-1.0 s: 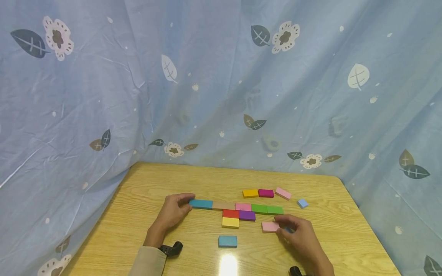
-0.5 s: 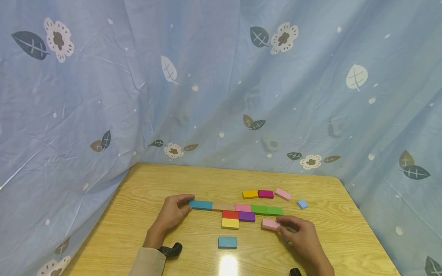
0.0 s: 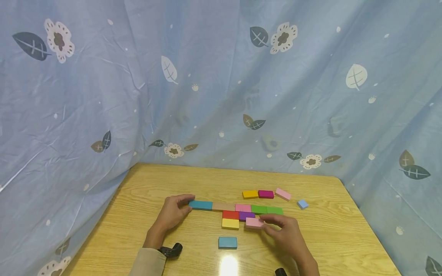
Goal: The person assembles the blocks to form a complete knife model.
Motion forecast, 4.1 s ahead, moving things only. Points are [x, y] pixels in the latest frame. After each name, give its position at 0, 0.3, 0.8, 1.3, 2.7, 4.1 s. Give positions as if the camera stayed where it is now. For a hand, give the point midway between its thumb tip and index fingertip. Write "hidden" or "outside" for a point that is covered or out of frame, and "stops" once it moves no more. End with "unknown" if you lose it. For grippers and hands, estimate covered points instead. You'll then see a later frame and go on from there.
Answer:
right hand: [262, 224] [256, 224] [254, 226] [252, 226] [257, 226] [255, 243]

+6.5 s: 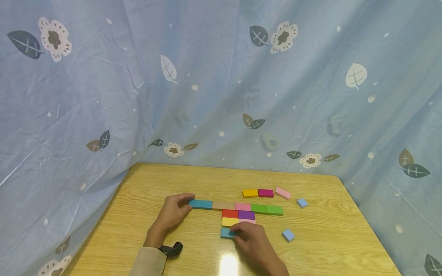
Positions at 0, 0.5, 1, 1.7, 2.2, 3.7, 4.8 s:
right hand: [233, 237] [233, 236] [233, 235] [253, 220] [289, 205] [293, 196] [290, 195]

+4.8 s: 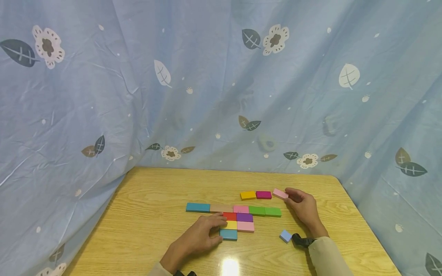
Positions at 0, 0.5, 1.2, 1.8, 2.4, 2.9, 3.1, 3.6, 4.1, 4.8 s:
light pink rectangular block: [280, 194] [285, 196] [298, 219] [285, 226] [254, 232] [247, 234] stops
right hand: [288, 196] [292, 197] [307, 220] [294, 228] [261, 233] [252, 236] [252, 237] [250, 237] [252, 234] [279, 205]

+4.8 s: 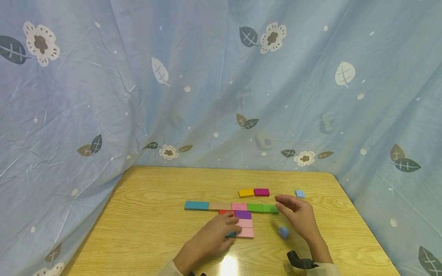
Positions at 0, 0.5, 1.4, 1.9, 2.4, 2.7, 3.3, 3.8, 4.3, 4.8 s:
magenta rectangular block: [262, 192] [262, 192] [262, 192] [262, 191] [279, 199] [289, 210] [288, 213] [269, 214] [260, 214] [259, 215]
right hand: [277, 203] [278, 194] [269, 190] [268, 191] [286, 200] [297, 211] [298, 214] [276, 214] [268, 214] [266, 217]

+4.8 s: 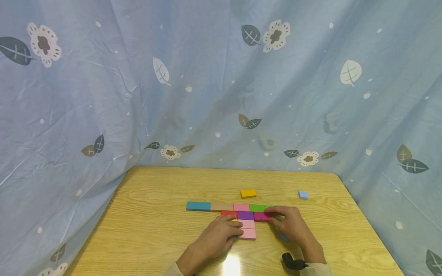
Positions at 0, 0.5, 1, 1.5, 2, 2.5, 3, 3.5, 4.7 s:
orange-yellow rectangular block: [249, 193] [249, 193] [249, 193] [249, 193] [249, 193] [249, 193] [248, 194] [248, 194] [292, 213]
right hand: [269, 218] [267, 217] [267, 215] [266, 190] [260, 188] [255, 191] [255, 193] [254, 193] [300, 213]

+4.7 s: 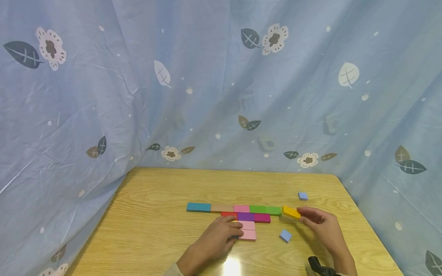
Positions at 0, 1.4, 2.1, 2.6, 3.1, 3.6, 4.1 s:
orange-yellow rectangular block: [291, 213] [265, 225] stops
right hand: [300, 214] [273, 226] [269, 226] [268, 226] [268, 225] [291, 204] [311, 193]

